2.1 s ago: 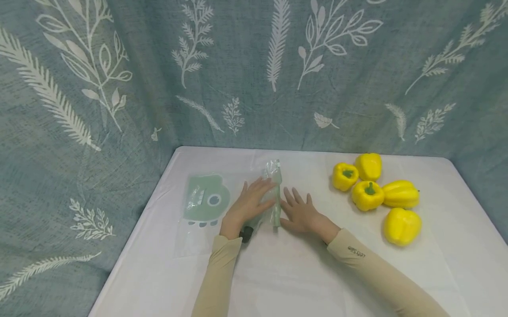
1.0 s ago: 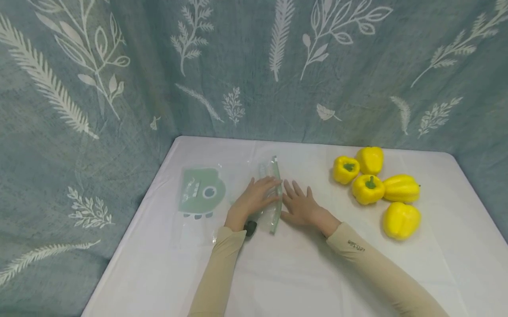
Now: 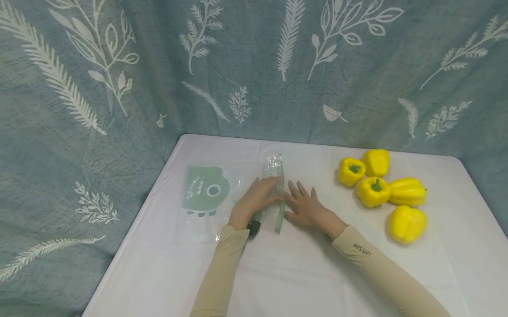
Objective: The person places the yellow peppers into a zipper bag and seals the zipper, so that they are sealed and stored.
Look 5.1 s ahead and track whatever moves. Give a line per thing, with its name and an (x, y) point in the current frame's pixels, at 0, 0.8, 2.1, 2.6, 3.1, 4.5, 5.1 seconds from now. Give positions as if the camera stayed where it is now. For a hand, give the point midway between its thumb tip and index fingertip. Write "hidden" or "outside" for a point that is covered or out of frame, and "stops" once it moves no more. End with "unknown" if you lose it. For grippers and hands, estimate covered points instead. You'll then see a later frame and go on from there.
left hand: (273, 187) (272, 181) (270, 175) stops
right hand: (272, 200) (272, 200) (272, 200) (273, 198) (275, 188) unknown

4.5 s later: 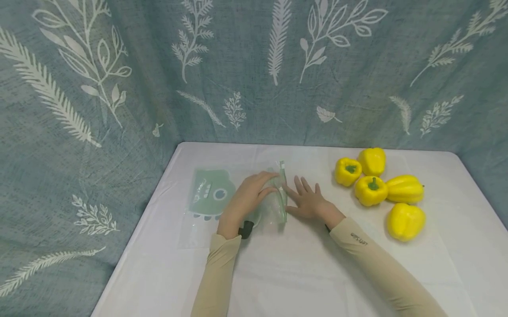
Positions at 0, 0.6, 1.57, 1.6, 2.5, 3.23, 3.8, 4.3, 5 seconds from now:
left hand: (267, 180) (267, 179) (270, 183) (270, 183) (273, 186) stops

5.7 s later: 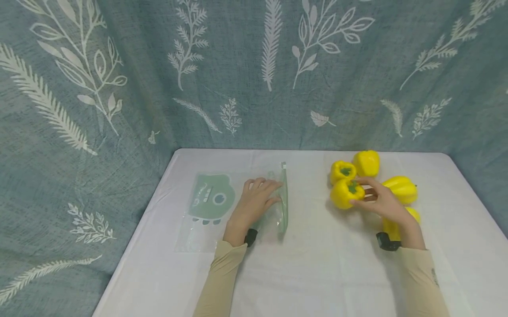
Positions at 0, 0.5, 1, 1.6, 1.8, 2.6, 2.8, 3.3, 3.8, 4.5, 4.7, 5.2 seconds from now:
yellow bell pepper: (347, 194) (328, 190) (312, 191) (303, 196) (301, 197) (294, 204) (292, 205) (286, 209) (282, 211) (284, 211) (289, 206) (287, 207)
right hand: (340, 190) (323, 187) (308, 189) (298, 193) (295, 194) (288, 201) (287, 203) (286, 206) (284, 208) (286, 207) stops

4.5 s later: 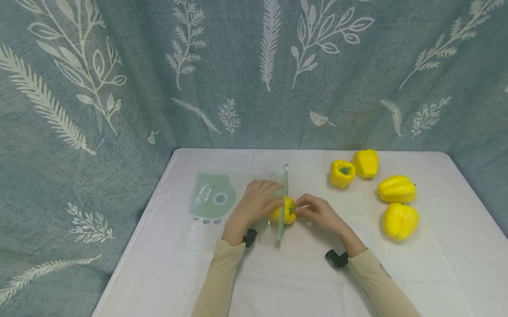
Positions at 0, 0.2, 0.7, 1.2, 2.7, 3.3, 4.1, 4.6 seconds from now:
yellow bell pepper: (283, 210) (287, 206) (286, 207) (279, 205) (272, 204) stops
right hand: (285, 207) (289, 204) (288, 204) (282, 201) (274, 203) (303, 195) (342, 196) (364, 199)

